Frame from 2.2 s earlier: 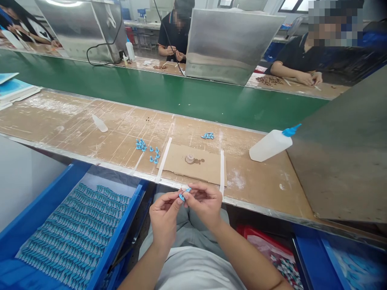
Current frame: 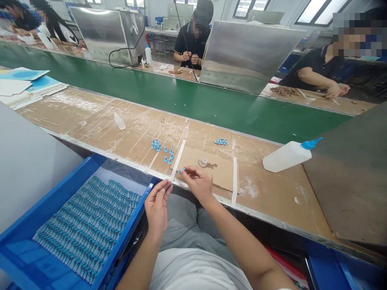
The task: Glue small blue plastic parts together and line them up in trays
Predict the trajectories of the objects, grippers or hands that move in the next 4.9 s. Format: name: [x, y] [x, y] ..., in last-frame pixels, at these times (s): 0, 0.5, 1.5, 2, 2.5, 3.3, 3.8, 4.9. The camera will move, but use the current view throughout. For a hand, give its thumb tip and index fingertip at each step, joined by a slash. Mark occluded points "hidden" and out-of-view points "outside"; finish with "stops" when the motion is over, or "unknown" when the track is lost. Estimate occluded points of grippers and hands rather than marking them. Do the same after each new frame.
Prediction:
small blue plastic part: [180, 172] [157, 194] hidden hidden hidden hidden hidden hidden
bunch of small blue plastic parts: [162, 150] [162, 150] [158, 147] [153, 146] [154, 145] [149, 146] [152, 144] [154, 143]
left hand: [165, 188]/[167, 182] [156, 203]/[154, 192] [144, 151]/[142, 150] [137, 149]/[140, 147] [137, 149]/[139, 148] [135, 150]/[139, 151] [135, 151]/[140, 152] [146, 257]/[149, 256]
right hand: [182, 172]/[183, 168] [157, 197]/[158, 186] [158, 156]/[165, 146] [149, 150]/[157, 140] [149, 150]/[156, 139] [144, 148]/[147, 147] [147, 146]/[150, 145] [150, 140]/[155, 143]

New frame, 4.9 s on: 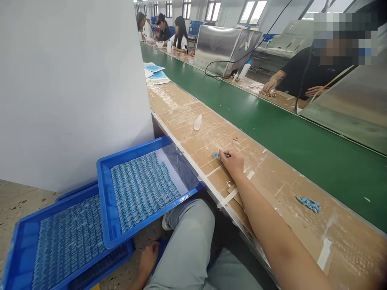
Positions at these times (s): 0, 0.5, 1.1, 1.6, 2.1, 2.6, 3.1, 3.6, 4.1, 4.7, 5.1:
bunch of small blue plastic parts: [223, 155] [210, 165] hidden hidden hidden hidden hidden hidden hidden hidden hidden
right hand: [221, 151]/[222, 155] [208, 151]/[209, 159] [174, 170]/[176, 174] [172, 171]/[176, 174] [166, 167]/[168, 165] [165, 168]/[166, 165] [165, 165]/[168, 164] [163, 163]/[164, 161] [163, 163]/[165, 162] [166, 171]/[169, 169] [168, 173]/[170, 172]

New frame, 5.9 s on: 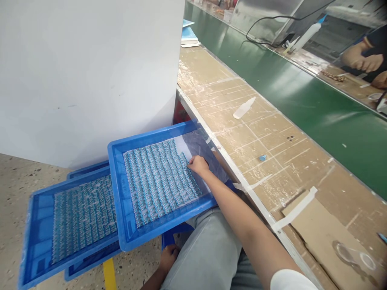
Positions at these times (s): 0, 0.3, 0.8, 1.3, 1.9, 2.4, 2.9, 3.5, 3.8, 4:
right hand: [190, 166]/[190, 164] [190, 168]/[191, 166] [191, 168]/[191, 167] [191, 168]/[191, 168] [191, 171]/[191, 170] [192, 173]/[192, 172] [193, 175]/[193, 174] [194, 176]/[193, 174] [197, 168]/[199, 168] [209, 167]/[210, 165]

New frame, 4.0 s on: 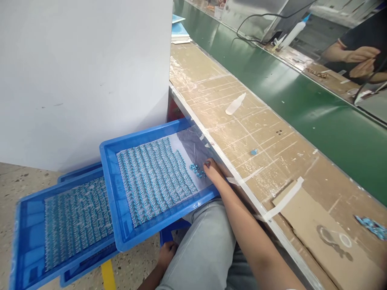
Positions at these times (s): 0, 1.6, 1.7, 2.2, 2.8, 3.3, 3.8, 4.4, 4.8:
small blue plastic part: hidden hidden hidden [195, 174] [188, 151] [188, 150] [185, 148] [175, 149] [174, 149]
left hand: [178, 245]/[179, 248] [181, 252]/[181, 251] [182, 252]/[181, 252] [178, 250]/[180, 253] stops
right hand: [203, 164]/[204, 161] [205, 178]/[202, 176] [205, 178]/[203, 176] [196, 175]/[196, 174] [188, 152]/[189, 151] [189, 152]/[190, 149] [185, 148]/[186, 148] [177, 148]/[176, 146] [176, 148]/[176, 146]

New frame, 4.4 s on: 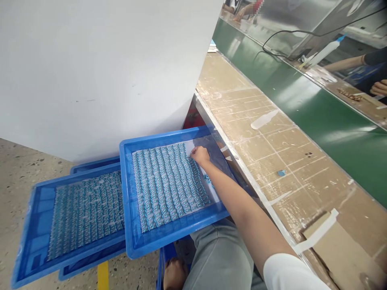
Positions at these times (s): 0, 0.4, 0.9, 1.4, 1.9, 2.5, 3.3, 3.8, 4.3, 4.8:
small blue plastic part: hidden hidden hidden [209, 169] [205, 165] [204, 163] [204, 163] [198, 152] [191, 151] [190, 152]
right hand: [193, 155]/[192, 153] [192, 155]/[192, 153] [205, 172]/[205, 167] [208, 171]/[207, 172] [206, 164]/[207, 163] [202, 165]/[205, 165] [203, 163]/[204, 162] [198, 152]/[199, 151] [191, 152]/[192, 150] [191, 153]/[191, 150]

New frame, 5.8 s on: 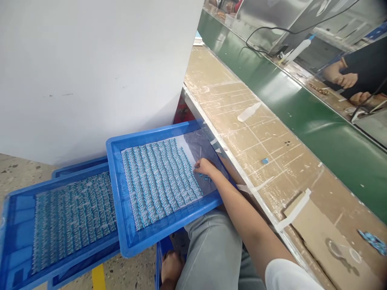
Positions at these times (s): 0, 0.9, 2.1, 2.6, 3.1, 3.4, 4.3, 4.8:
small blue plastic part: [196, 171] [199, 157] [181, 144] [180, 145] [180, 145] hidden hidden hidden
small blue plastic part: hidden hidden hidden hidden hidden hidden [198, 157] [186, 141]
right hand: [195, 173]/[196, 169] [199, 157]/[199, 157] [182, 145]/[182, 143] [184, 141]/[185, 141] [196, 169]/[200, 165] unknown

